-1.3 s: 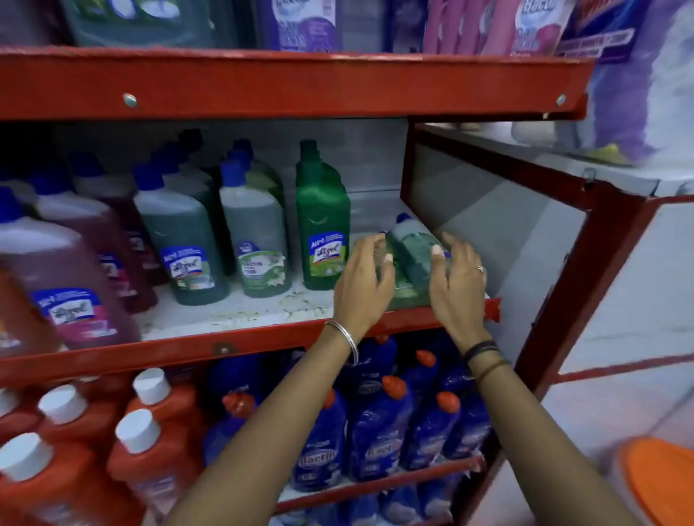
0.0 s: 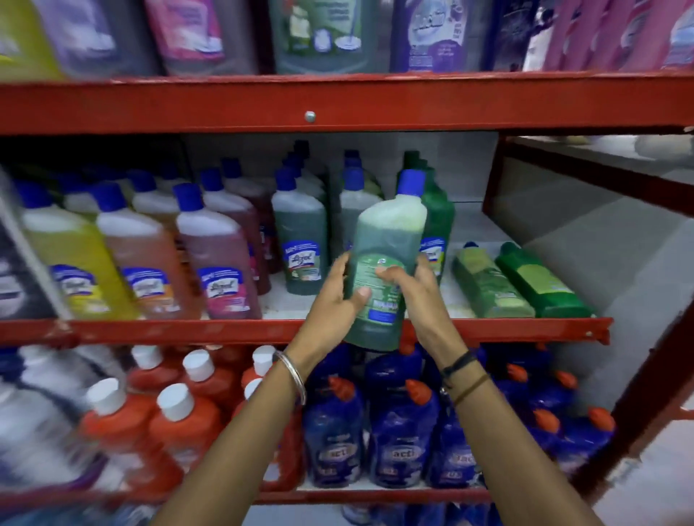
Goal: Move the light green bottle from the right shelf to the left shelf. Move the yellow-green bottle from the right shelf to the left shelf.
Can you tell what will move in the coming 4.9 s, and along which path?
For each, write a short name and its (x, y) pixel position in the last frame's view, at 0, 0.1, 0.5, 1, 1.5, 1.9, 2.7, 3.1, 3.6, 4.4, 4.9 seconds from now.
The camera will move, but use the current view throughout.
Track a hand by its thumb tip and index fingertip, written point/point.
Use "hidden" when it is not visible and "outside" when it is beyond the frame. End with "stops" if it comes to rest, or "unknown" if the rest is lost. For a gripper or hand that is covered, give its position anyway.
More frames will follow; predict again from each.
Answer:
grey-green Lizol bottle with blue cap: (385, 266) (348, 258) (303, 253) (302, 249) stops
yellow-green Bactin bottle with blue cap: (490, 284) (490, 284) (490, 284) (490, 284) (490, 284) (490, 284) (488, 281) (494, 272) (388, 241) (380, 248) (371, 252)
left hand: (367, 290)/(367, 253) (330, 287)/(323, 245) (295, 286)/(280, 247) (284, 305)/(293, 280) (291, 304)/(283, 265) (314, 293)/(291, 252) (495, 267)/(484, 276) (493, 282)/(488, 270) (376, 276)/(367, 247) (345, 308)/(369, 278) (358, 307)/(344, 256)
right hand: (377, 272)/(383, 252) (339, 270)/(347, 244) (300, 269)/(313, 243) (282, 261)/(307, 240) (315, 284)/(318, 264) (343, 276)/(346, 268) (508, 273)/(513, 279) (492, 266)/(494, 265) (382, 266)/(399, 234) (360, 269)/(387, 254) (367, 274)/(372, 253)

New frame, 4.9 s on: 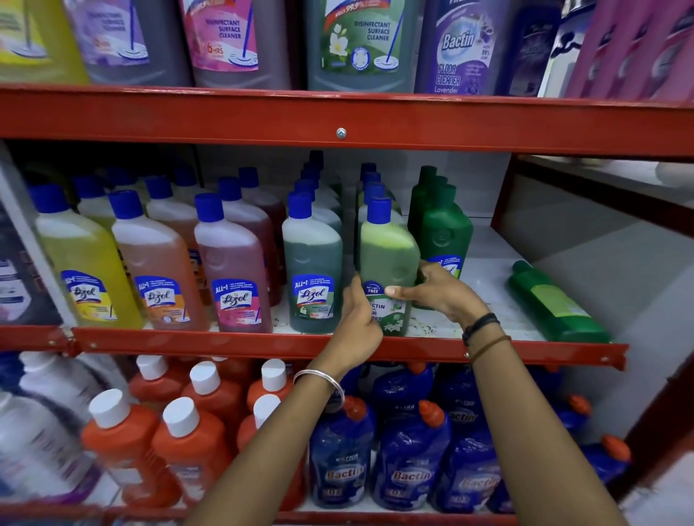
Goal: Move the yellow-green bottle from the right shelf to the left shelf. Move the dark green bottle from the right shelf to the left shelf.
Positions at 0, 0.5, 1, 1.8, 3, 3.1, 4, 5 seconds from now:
dark green Lizol bottle with green cap: (555, 304) (555, 304) (552, 300) (469, 269) (461, 271) stops
left hand: (373, 325)/(360, 272) (416, 289)/(412, 254) (554, 308)/(525, 304) (446, 310)/(427, 272) (437, 332)/(426, 271) (436, 335)/(427, 270) (387, 297)/(360, 263) (307, 312)/(279, 267)
right hand: (383, 291)/(388, 269) (437, 276)/(445, 272) (539, 292)/(555, 301) (457, 295)/(474, 273) (481, 284)/(463, 284) (480, 283)/(461, 286) (401, 323)/(408, 284) (331, 326)/(345, 279)

